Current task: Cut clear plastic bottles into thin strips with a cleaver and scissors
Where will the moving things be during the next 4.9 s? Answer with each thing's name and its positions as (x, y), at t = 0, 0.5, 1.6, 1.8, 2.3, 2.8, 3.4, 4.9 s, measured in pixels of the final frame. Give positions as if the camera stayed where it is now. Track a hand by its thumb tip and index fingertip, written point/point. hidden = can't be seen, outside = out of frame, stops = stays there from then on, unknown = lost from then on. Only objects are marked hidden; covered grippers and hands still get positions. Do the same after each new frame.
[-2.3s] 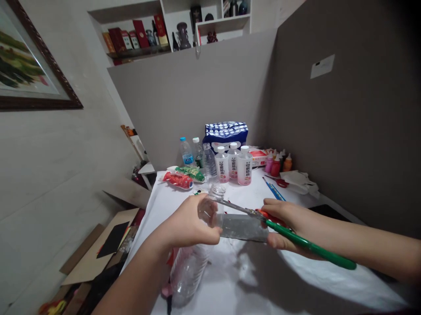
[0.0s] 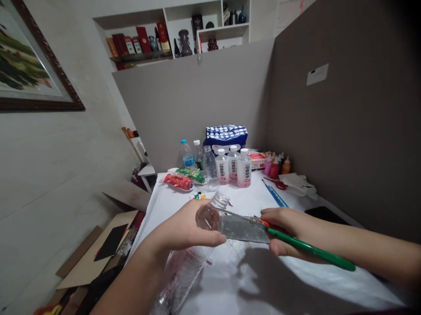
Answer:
clear unlabelled plastic bottle: (191, 254) (191, 254) (187, 244) (188, 241) (192, 240) (195, 232) (190, 241) (209, 254)
scissors with green and orange handles: (278, 233) (275, 231) (264, 223) (258, 217) (255, 204) (258, 204) (273, 216) hidden
left hand: (226, 241)/(221, 226) (225, 238)/(226, 221) (218, 223)/(211, 213) (215, 215)/(210, 209) (212, 207)/(208, 201) (213, 204)/(206, 198) (216, 207)/(207, 197) (236, 223)/(239, 224)
right hand: (266, 251)/(274, 238) (255, 243)/(273, 235) (243, 230)/(262, 232) (241, 222)/(261, 223) (238, 214)/(264, 213) (240, 209)/(267, 211) (263, 234)/(270, 225) (233, 200)/(229, 198)

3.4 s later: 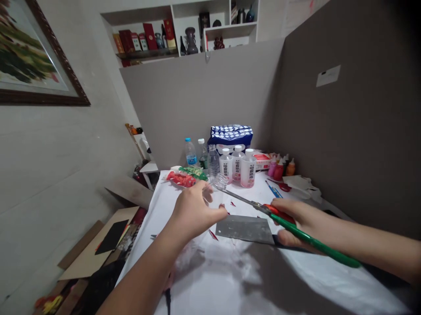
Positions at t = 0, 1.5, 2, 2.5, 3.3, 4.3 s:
clear unlabelled plastic bottle: (195, 238) (215, 251) (224, 251) (228, 260) (239, 274) (218, 264)
scissors with green and orange handles: (280, 217) hidden (278, 194) stops
left hand: (221, 206)/(212, 195) (242, 222)/(244, 223) (256, 248)/(233, 199) (254, 248)/(256, 227) (258, 264)/(265, 250) (250, 253)/(252, 246)
right hand: (269, 234)/(275, 226) (240, 199)/(235, 197) (246, 194)/(254, 203) (251, 197)/(254, 208) (254, 211)/(252, 214) (251, 215)/(247, 235)

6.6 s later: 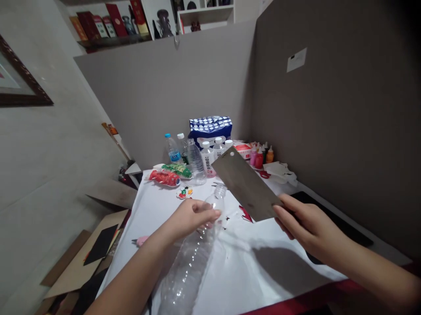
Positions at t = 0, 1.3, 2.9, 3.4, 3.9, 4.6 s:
clear unlabelled plastic bottle: (193, 252) (199, 270) (194, 268) (193, 267) (192, 271) (195, 267)
steel cleaver with black handle: (257, 194) (242, 224) (246, 231) hidden hidden (227, 198)
left hand: (220, 212)/(212, 223) (226, 238)/(203, 243) (224, 251)/(209, 242) (220, 252)/(208, 240) (219, 250)/(210, 242) (217, 247)/(207, 240)
right hand: (272, 208)/(283, 222) (266, 237)/(264, 244) (272, 258)/(252, 236) unknown

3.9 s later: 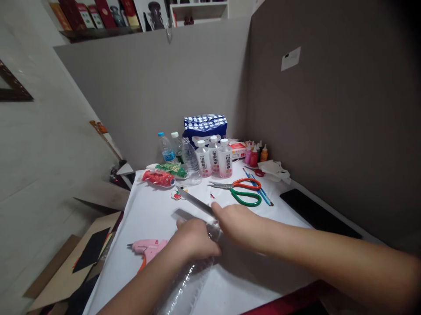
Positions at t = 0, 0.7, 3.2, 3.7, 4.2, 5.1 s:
steel cleaver with black handle: hidden (224, 199) (236, 227) (222, 217) (209, 209) (232, 216)
left hand: (216, 253)/(206, 245) (214, 250)/(204, 242) (220, 244)/(209, 238) stops

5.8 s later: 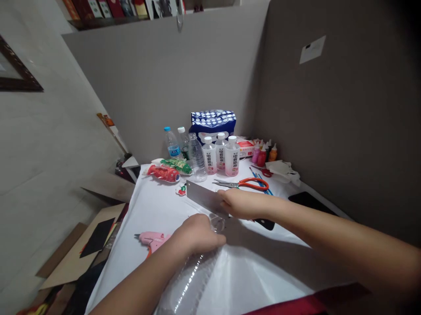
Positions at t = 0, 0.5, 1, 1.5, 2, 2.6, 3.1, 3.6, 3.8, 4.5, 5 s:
clear unlabelled plastic bottle: (193, 270) (193, 272) (191, 271) (190, 269) (190, 272) (192, 270) (190, 268) (189, 269) (191, 270) (207, 278) (206, 268)
steel cleaver with black handle: (214, 202) (214, 204) (231, 211) (239, 218) (247, 221) (233, 212) (249, 223) (252, 221) (259, 204) (251, 220) (251, 220)
left hand: (221, 241)/(209, 241) (223, 244)/(210, 239) (222, 239)/(209, 241) (222, 243)/(210, 241) (223, 244)/(210, 242) (223, 243)/(210, 241) (222, 243)/(210, 241) (221, 241)/(209, 241) (222, 244)/(207, 242) (244, 248)/(218, 241) (243, 238)/(235, 228)
right hand: (227, 206)/(227, 209) (229, 213)/(225, 210) (244, 216)/(241, 218) (250, 224)/(246, 224) (258, 225)/(253, 225) (247, 220)/(242, 220) (258, 224)/(253, 226) (261, 223)/(266, 230) (275, 219)/(263, 212) (243, 212)/(244, 227) (246, 222)/(245, 237)

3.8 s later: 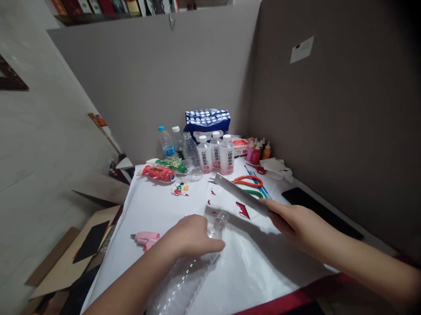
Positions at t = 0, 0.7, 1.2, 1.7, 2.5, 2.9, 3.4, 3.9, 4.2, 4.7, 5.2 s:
clear unlabelled plastic bottle: (187, 270) (202, 276) (201, 266) (198, 273) (199, 277) (202, 293) (194, 279) (199, 274) (197, 271) (186, 259) (178, 247)
scissors with green and orange handles: (237, 186) (237, 186) (237, 186) (237, 186) (237, 186) (237, 186) (237, 186) (237, 186) (237, 186) (238, 186) (274, 191)
steel cleaver with black handle: (253, 201) (243, 223) stops
left hand: (218, 242)/(203, 240) (238, 245)/(214, 239) (238, 234)/(229, 225) (227, 239)/(229, 242) (216, 220)/(241, 262) (234, 252)/(241, 289) (225, 236)/(227, 253) (227, 235)/(225, 244) (228, 237)/(233, 242) (215, 215)/(216, 216) (200, 197)/(200, 197)
right hand: (269, 215)/(258, 208) (237, 208)/(238, 223) (240, 218)/(239, 233) (244, 229)/(228, 229) (237, 235)/(235, 217) (257, 286)/(237, 288) (234, 226)/(229, 244) (234, 221)/(228, 238) (234, 217)/(228, 230) (240, 192)/(239, 187) (258, 199)/(260, 199)

